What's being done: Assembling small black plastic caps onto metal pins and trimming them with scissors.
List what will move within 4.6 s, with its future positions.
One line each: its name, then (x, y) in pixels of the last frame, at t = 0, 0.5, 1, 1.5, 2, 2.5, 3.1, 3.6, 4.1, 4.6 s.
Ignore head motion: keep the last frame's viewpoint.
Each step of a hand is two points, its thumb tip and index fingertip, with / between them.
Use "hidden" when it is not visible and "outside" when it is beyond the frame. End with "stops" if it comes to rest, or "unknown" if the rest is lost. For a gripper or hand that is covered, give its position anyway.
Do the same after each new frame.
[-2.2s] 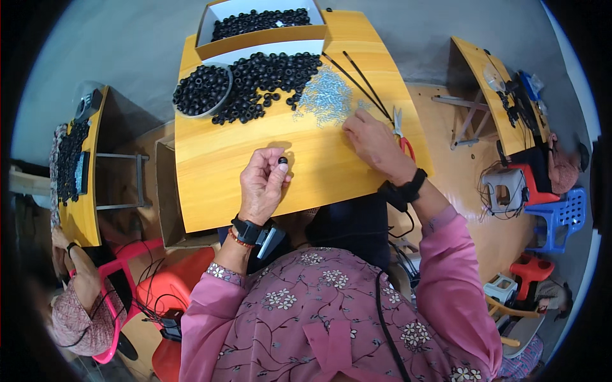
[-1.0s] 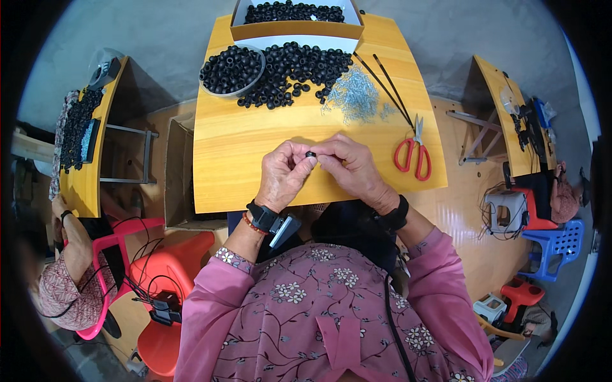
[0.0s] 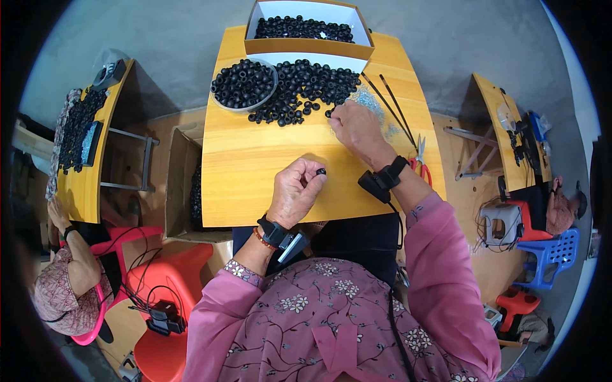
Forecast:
round black plastic cap: (321, 172) (320, 170) (314, 165) (313, 166) (313, 165) (313, 165) (314, 166) (314, 167) (310, 161) (315, 162)
small black plastic plunger: (329, 114) (318, 132) (326, 164) (320, 165) (326, 158) (319, 162) hidden hidden hidden hidden
left hand: (323, 176)/(321, 171) (322, 175)/(322, 170) (317, 169)/(316, 165) (314, 170)/(314, 164) (313, 168)/(317, 163) (314, 168)/(317, 163) (314, 170)/(316, 164) (314, 170)/(317, 164) (307, 163)/(310, 164) (312, 165)/(314, 171)
right hand: (332, 119)/(337, 118) (324, 132)/(325, 132) (331, 164)/(329, 163) (324, 167)/(321, 163) (330, 162)/(326, 156) (324, 167)/(320, 160) (323, 168)/(318, 161) (322, 170)/(311, 164) (314, 179)/(313, 149) (316, 176)/(323, 165)

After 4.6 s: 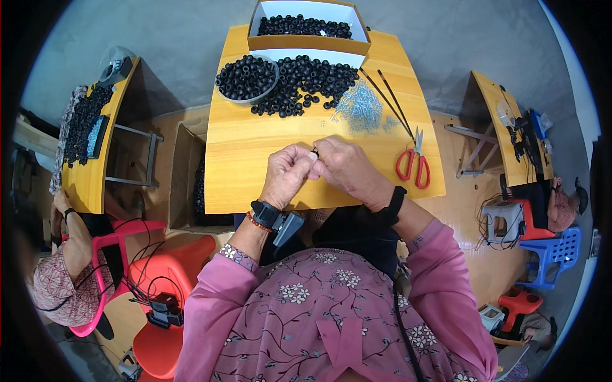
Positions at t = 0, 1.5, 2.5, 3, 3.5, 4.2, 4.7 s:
round black plastic cap: (315, 151) (168, 182) hidden hidden hidden hidden hidden
left hand: (312, 154)/(314, 160) (170, 180)/(168, 180) (269, 137)/(248, 108) (283, 147)/(277, 113) (309, 129)/(273, 104) (285, 141)/(269, 113) (300, 147)/(291, 142)
right hand: (315, 164)/(322, 154) (307, 124)/(294, 103) (328, 154)/(317, 132) (347, 181)/(344, 167) stops

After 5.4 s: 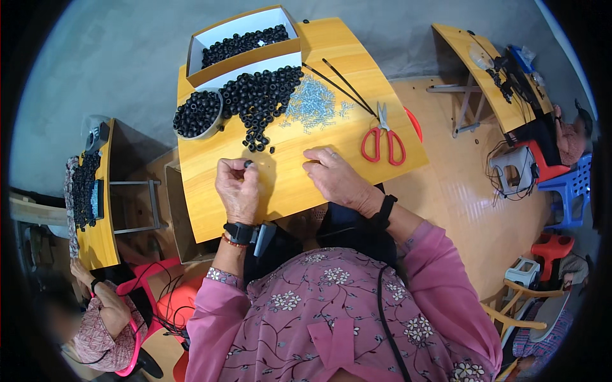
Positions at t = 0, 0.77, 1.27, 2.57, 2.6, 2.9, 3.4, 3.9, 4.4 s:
round black plastic cap: (249, 164) (266, 171) (268, 170) (276, 176) (275, 176) (276, 172) stops
small black plastic plunger: (273, 150) (273, 150) (273, 150) (273, 150) (273, 150) (273, 150) (273, 150) (275, 150) (285, 160)
left hand: (251, 165)/(244, 167) (268, 174)/(267, 165) (273, 175)/(267, 166) (281, 180)/(276, 176) (281, 179)/(275, 175) (279, 177)/(274, 172) stops
right hand: (314, 176)/(307, 166) (349, 119)/(350, 117) (311, 161)/(312, 159) (282, 176)/(276, 173) (281, 177)/(274, 174) (287, 169)/(279, 164) (287, 153)/(283, 148) (279, 151)/(281, 145) (288, 163)/(283, 157)

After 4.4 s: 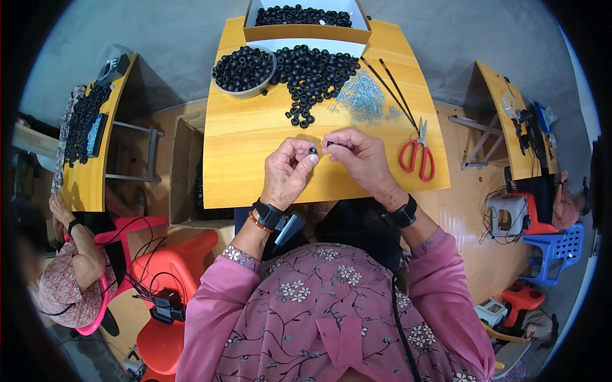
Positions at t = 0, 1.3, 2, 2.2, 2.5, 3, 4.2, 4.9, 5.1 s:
round black plastic cap: (313, 151) (314, 152) (314, 155) (313, 154) (313, 155) (313, 153) hidden (322, 163) (324, 167)
small black plastic plunger: (330, 144) (320, 148) (318, 152) (317, 150) (318, 152) (318, 150) hidden hidden hidden
right hand: (331, 148)/(327, 141) (325, 153)/(321, 146) (324, 156)/(321, 150) (324, 154)/(321, 150) (325, 156)/(322, 151) (324, 153)/(322, 150) (320, 171)/(318, 150) (322, 174)/(319, 156) (323, 177)/(318, 159)

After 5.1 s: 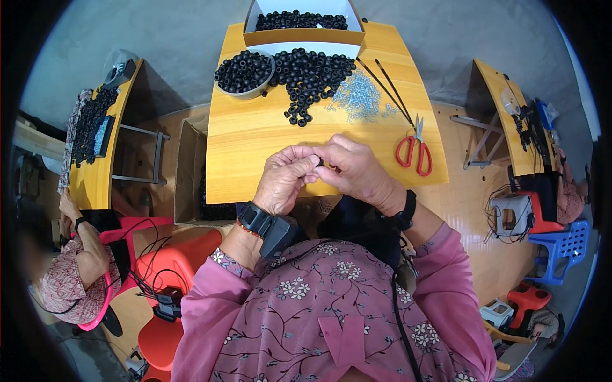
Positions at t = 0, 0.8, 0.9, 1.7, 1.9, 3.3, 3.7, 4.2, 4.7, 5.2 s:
left hand: (311, 157)/(314, 156) (312, 161)/(316, 161) (311, 158)/(317, 158) (321, 164)/(319, 165) (324, 168)/(320, 167) (324, 159)/(325, 159) (316, 161)/(319, 163) (315, 161)/(317, 165) (317, 156)/(321, 160) (316, 150)/(316, 154)
right hand: (320, 172)/(315, 155) (317, 177)/(317, 158) (318, 177)/(316, 156) (325, 174)/(325, 150) (327, 176)/(328, 153) (328, 175)/(329, 157) (323, 176)/(328, 161) (318, 179)/(324, 165) (324, 171)/(328, 155) (324, 168)/(336, 156)

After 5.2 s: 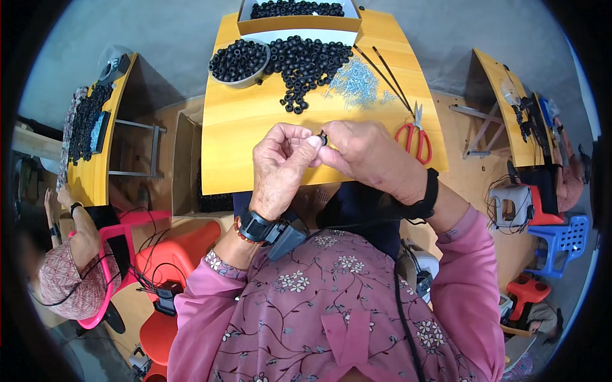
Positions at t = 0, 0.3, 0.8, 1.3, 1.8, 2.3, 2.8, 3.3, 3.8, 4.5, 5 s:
round black plastic cap: (322, 139) (319, 141) (315, 145) (315, 143) (318, 142) (321, 149) (319, 144) (317, 146) (319, 151) (325, 156) (326, 150)
left hand: (312, 137)/(312, 141) (316, 143)/(313, 144) (304, 141)/(307, 141) (302, 136)/(319, 140) (306, 129)/(319, 147) (310, 132)/(326, 154) (308, 127)/(321, 149) (306, 133)/(328, 145) (309, 144)/(328, 151) (314, 150)/(320, 153) (318, 146)/(329, 156)
right hand: (320, 155)/(333, 143) (317, 158)/(329, 148) (318, 160)/(327, 146) (327, 139)/(319, 132) (328, 137)/(332, 137) (333, 142)/(331, 145) (331, 140)/(328, 135) (317, 160)/(321, 140) (320, 163)/(328, 151) (323, 169)/(329, 153) (324, 162)/(335, 152)

